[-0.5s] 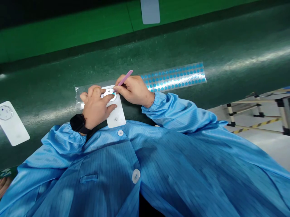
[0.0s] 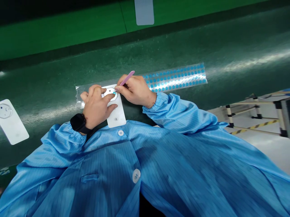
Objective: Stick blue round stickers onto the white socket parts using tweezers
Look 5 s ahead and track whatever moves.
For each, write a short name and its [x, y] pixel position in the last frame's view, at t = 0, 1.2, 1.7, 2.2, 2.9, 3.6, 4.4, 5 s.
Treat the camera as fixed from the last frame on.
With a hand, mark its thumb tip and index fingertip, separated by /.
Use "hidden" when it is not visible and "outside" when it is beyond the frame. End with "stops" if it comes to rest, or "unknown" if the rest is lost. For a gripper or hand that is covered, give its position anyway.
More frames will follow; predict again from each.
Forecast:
pink tweezers: [126, 80] [137, 62] [137, 55] [138, 54] [132, 71] [135, 70] [120, 72] [119, 72]
white socket plate: [115, 108] [112, 104] [50, 15] [25, 1] stops
white socket plate: [144, 11] [144, 11] [144, 11] [122, 61] [105, 100] [107, 107] [113, 108] [113, 107]
blue round sticker: hidden hidden hidden hidden hidden [126, 90] [113, 95] [113, 94]
left hand: [113, 104]/[114, 96] [110, 102]/[108, 89] outside [111, 31]/[108, 12] [92, 103]/[87, 97] [104, 100]/[102, 88] [110, 103]/[110, 94] [110, 103]/[110, 94]
right hand: [113, 88]/[115, 88] [120, 63]/[125, 68] [122, 53]/[126, 61] [121, 53]/[126, 59] [124, 81]/[126, 82] [126, 77]/[128, 79] [111, 81]/[113, 84] [110, 81]/[112, 83]

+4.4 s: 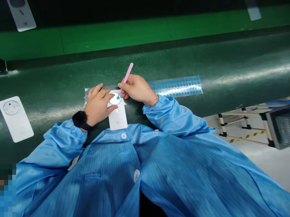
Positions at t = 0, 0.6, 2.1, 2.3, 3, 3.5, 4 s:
pink tweezers: [126, 78] [126, 77] [123, 77] [123, 77] [125, 91] [118, 107] [119, 105]
right hand: [117, 85]/[120, 87] [116, 85]/[118, 87] [115, 85]/[117, 87] [115, 86]/[117, 87] [124, 92]/[118, 92] [121, 104]/[118, 100] [119, 105]/[117, 101]

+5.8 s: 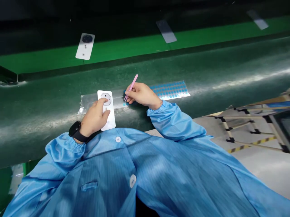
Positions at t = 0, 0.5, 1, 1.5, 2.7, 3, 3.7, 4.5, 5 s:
pink tweezers: [131, 87] [130, 88] [132, 86] [118, 83] [120, 81] [126, 83] [123, 84] [129, 95] [122, 85]
blue round sticker: hidden hidden [126, 103] [113, 102] hidden hidden hidden hidden [112, 102]
left hand: [107, 110]/[106, 100] [105, 112]/[101, 101] [112, 112]/[111, 101] [113, 114]/[113, 99] [110, 104]/[107, 99] [106, 100]/[103, 100] [110, 103]/[99, 95] [109, 103]/[101, 92] [110, 110]/[110, 104]
right hand: [123, 94]/[125, 94] [124, 95]/[125, 95] [122, 91]/[126, 93] [110, 91]/[112, 92] [105, 85]/[112, 89] [107, 87]/[113, 90] [105, 88]/[110, 91] [111, 99]/[112, 99] [111, 91]/[116, 93]

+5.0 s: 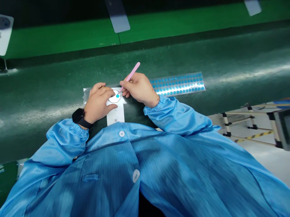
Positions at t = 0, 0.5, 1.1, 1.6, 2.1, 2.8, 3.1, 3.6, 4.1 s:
pink tweezers: [130, 77] [129, 76] [130, 77] [129, 77] [128, 77] [125, 90] [118, 106] [118, 105] [119, 101]
right hand: [116, 83]/[122, 85] [117, 83]/[120, 85] [115, 83]/[120, 85] [115, 84]/[120, 86] [114, 84]/[120, 85] [124, 90]/[119, 91] [121, 102]/[116, 97] stops

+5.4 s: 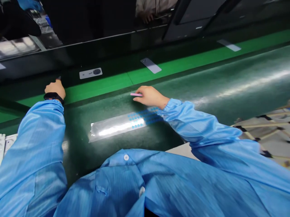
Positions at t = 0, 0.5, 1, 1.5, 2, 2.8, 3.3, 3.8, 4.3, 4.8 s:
pink tweezers: [137, 95] [138, 114] [127, 102] [128, 104] [129, 103] [125, 112] stops
white socket plate: [58, 79] [106, 119] [116, 147] [115, 137] [113, 139] [115, 138] [115, 138] [115, 138] stops
blue round sticker: hidden hidden hidden [122, 117] [122, 118] [117, 127] stops
left hand: [77, 85]/[67, 85] [88, 124]/[88, 121] [107, 152]/[107, 142] [110, 134]/[111, 126] [113, 134]/[113, 125] [115, 134]/[114, 126] [115, 134]/[114, 126] [115, 134]/[114, 126] [114, 133]/[115, 126] [114, 133]/[117, 130]
right hand: [134, 100]/[134, 98] [137, 126]/[135, 114] [118, 101]/[121, 108] [121, 108]/[123, 110] [118, 105]/[125, 110] [115, 116]/[120, 119] stops

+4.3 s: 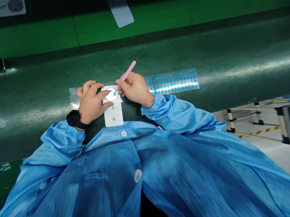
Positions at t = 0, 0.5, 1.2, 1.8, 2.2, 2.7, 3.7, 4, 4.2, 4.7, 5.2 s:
pink tweezers: [126, 75] [125, 75] [127, 79] [127, 86] [127, 86] [127, 86] [127, 85] [127, 85] [127, 85] [125, 85] [122, 76]
left hand: [110, 101]/[111, 94] [110, 101]/[114, 98] [109, 101]/[113, 97] [111, 101]/[113, 99] [110, 101]/[113, 99] [110, 101]/[113, 98] [110, 101]/[113, 98] [110, 101]/[113, 98] [109, 102]/[112, 96] [110, 102]/[108, 90] [106, 97]/[107, 82]
right hand: [112, 80]/[117, 84] [112, 81]/[117, 84] [115, 84]/[117, 87] [114, 90]/[114, 93] [115, 90]/[115, 92] [114, 90]/[114, 92] [115, 89]/[115, 92] [115, 89]/[115, 93] [115, 89]/[116, 92] [113, 90]/[115, 93] [113, 90]/[113, 84]

